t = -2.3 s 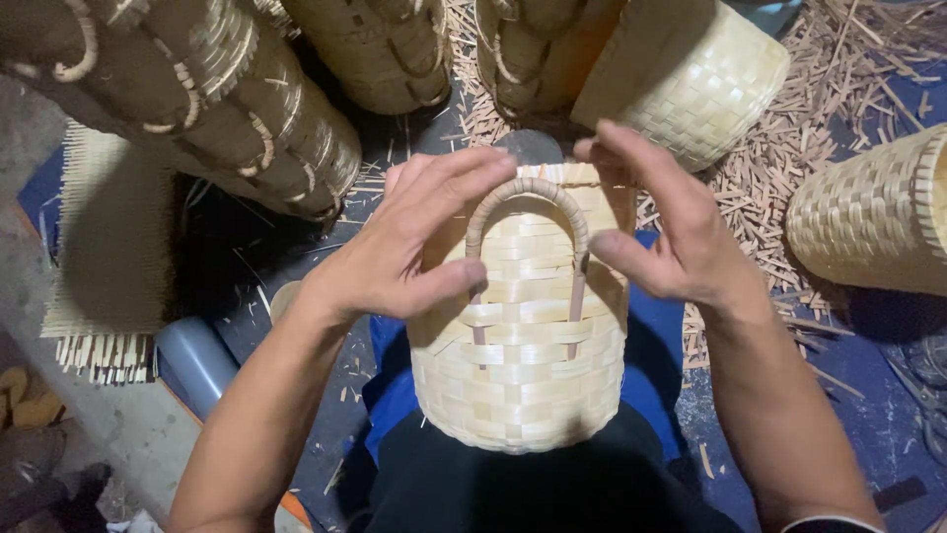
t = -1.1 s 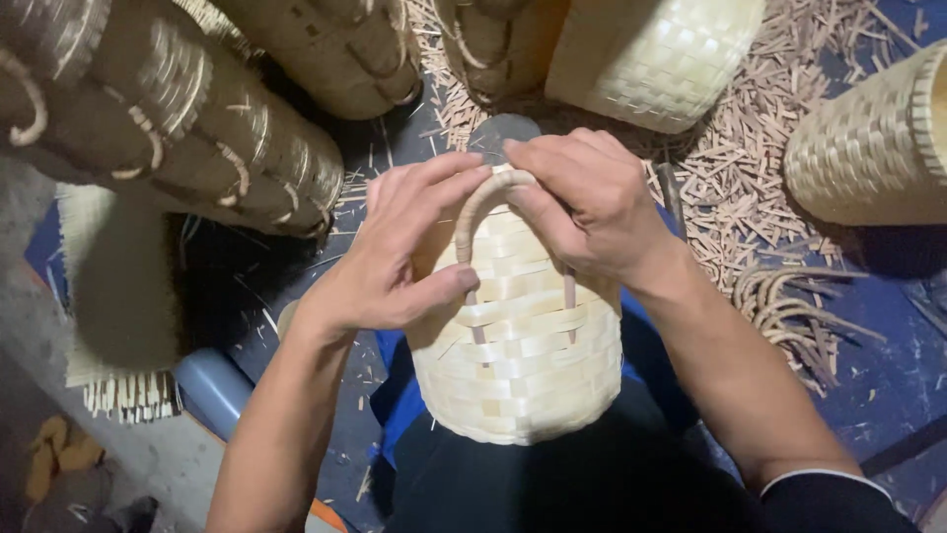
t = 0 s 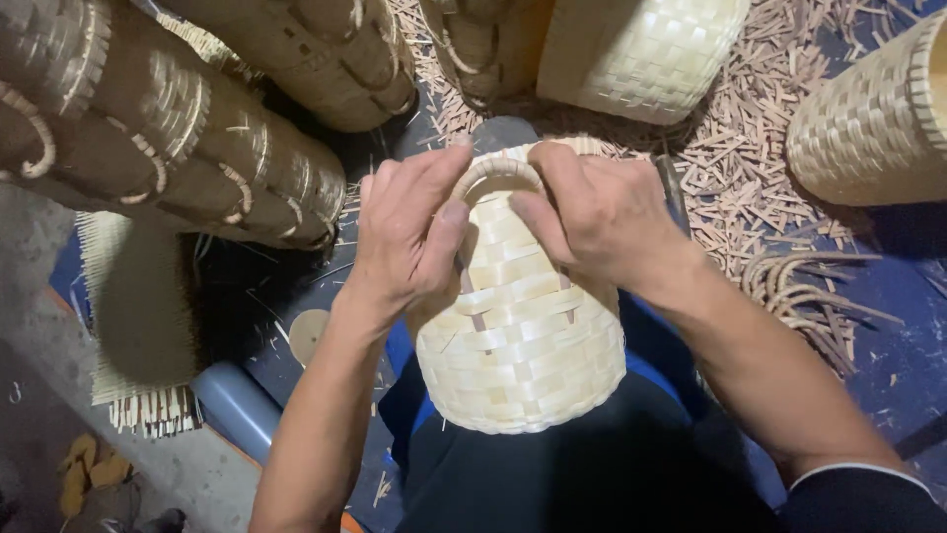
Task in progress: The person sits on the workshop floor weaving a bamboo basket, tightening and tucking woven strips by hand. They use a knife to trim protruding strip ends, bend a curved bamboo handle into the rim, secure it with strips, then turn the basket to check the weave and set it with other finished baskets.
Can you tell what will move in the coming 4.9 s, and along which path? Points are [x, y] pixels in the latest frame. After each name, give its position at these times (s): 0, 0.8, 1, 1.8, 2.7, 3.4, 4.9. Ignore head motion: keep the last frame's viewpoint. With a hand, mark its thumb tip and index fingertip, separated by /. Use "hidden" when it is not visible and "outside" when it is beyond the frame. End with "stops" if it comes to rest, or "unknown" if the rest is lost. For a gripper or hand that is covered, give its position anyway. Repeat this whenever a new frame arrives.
woven bamboo basket with handle: [518, 290] [532, 293] [536, 299] [553, 300] [627, 259] [594, 284] [504, 248]
left hand: [462, 206]/[462, 148] [409, 147]/[480, 153] [407, 154]/[479, 165] [494, 138]/[522, 161] [457, 294]/[475, 277] [509, 313]/[484, 304] [420, 198]/[416, 163]
right hand: [514, 196]/[537, 164] [454, 162]/[471, 150] [470, 166]/[480, 157] [526, 177]/[537, 166] [669, 187]/[645, 148] [592, 232]/[588, 181] [518, 118]/[496, 71]

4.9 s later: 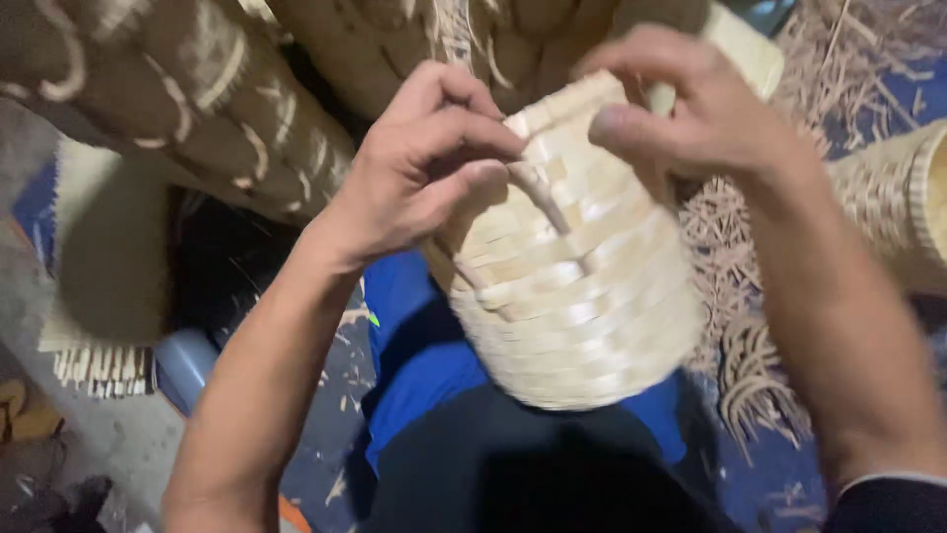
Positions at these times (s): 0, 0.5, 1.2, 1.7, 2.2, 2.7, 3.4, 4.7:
woven bamboo basket with handle: [565, 249] [564, 307] [570, 309] [576, 304] [574, 307] [580, 308] [587, 305] [578, 309]
left hand: [501, 183]/[510, 148] [535, 200]/[534, 169] [580, 223]/[576, 206] [554, 204]/[564, 151] [554, 226]/[579, 178] [558, 276]/[585, 169] [572, 275]/[575, 178] [565, 283]/[558, 184]
right hand: [602, 127]/[587, 78] [567, 175]/[593, 182] [583, 183]/[618, 200] [637, 168]/[645, 203] [607, 198]/[598, 163] [656, 203]/[650, 173] [626, 187]/[619, 172] [587, 229]/[581, 212]

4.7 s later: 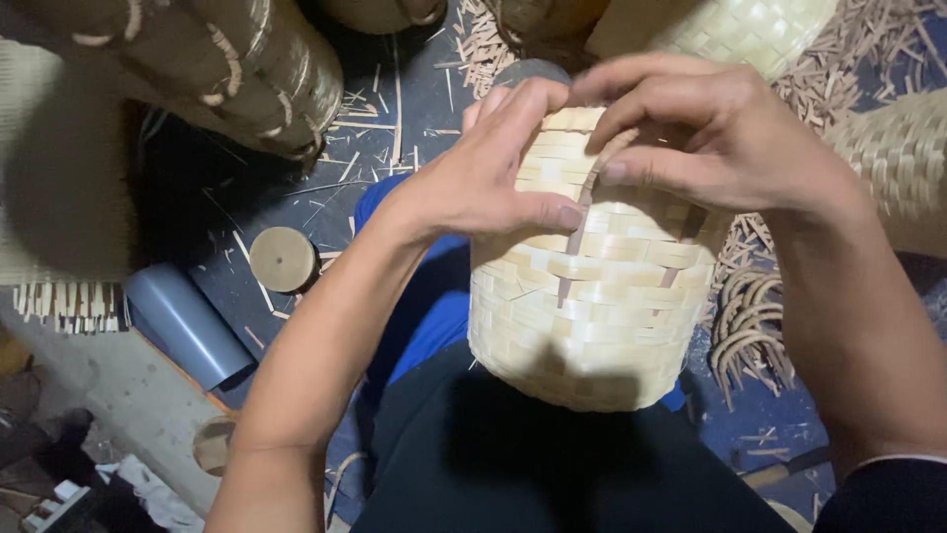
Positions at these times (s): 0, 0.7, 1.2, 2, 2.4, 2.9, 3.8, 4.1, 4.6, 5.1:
woven bamboo basket with handle: [592, 261] [587, 263] [590, 257] [597, 248] [601, 248] [592, 251] [678, 259] [677, 260] [663, 245] [661, 237]
left hand: [578, 231]/[575, 113] [588, 230]/[574, 115] [586, 218]/[574, 103] [553, 323]/[550, 294] [580, 320]/[551, 275] [566, 276]/[515, 205] [548, 257]/[544, 187] [609, 245]/[576, 221] [592, 209]/[569, 199] [567, 262]/[567, 193]
right hand: [610, 167]/[603, 146] [627, 153]/[624, 136] [628, 138]/[624, 123] [628, 120]/[607, 108] [616, 141]/[603, 137] [603, 153]/[576, 143] [700, 260]/[685, 156] [689, 279]/[684, 156] [684, 236]/[675, 146] [664, 234]/[673, 142]

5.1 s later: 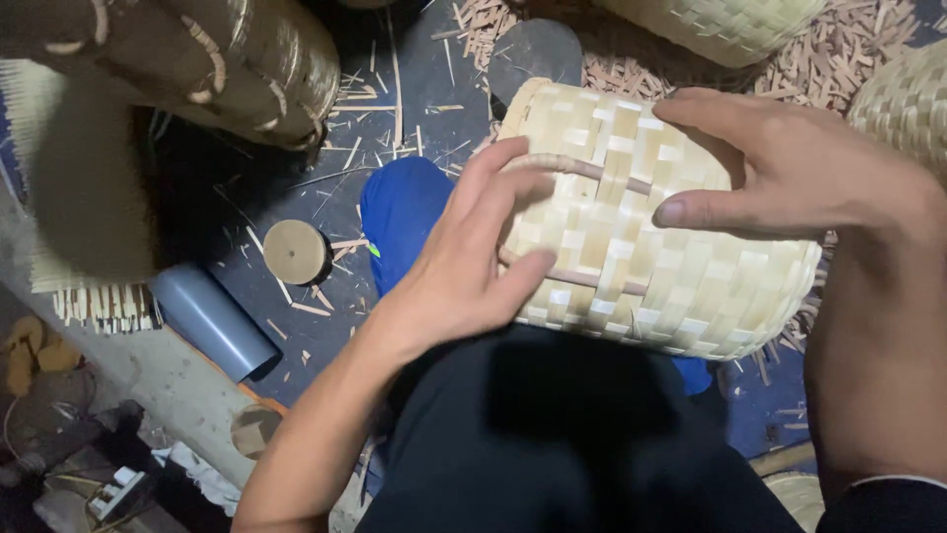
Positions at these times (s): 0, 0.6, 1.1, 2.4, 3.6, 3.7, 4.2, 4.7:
woven bamboo basket with handle: [651, 222] [645, 227] [597, 208] [546, 241] [558, 261] [552, 255] [634, 218] [614, 220]
left hand: [545, 258]/[541, 184] [547, 296]/[531, 254] [464, 158]/[473, 122] [511, 111]/[533, 76] [478, 188]/[512, 108] [486, 182]/[505, 108] [498, 263]/[498, 196] [512, 276]/[497, 253]
right hand: [659, 216]/[669, 111] [657, 244]/[672, 126] [757, 173]/[740, 86] [575, 170]/[583, 58] [673, 171]/[694, 82] [690, 152]/[712, 66] [812, 119]/[744, 97] [746, 124]/[692, 109]

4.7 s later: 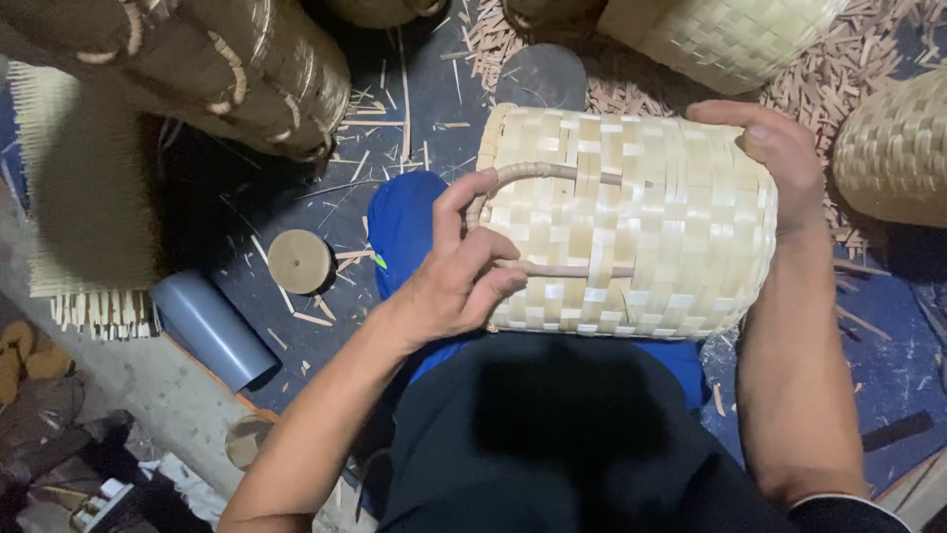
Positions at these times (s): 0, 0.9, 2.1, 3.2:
woven bamboo basket with handle: [624, 225] [626, 233] [653, 191] [695, 138]
left hand: [523, 276]/[509, 252] [551, 259]/[514, 237] [451, 233]/[519, 226] [522, 123]/[511, 31]
right hand: [757, 136]/[702, 120] [767, 223]/[735, 171] [866, 183]/[790, 158] [861, 170]/[809, 131]

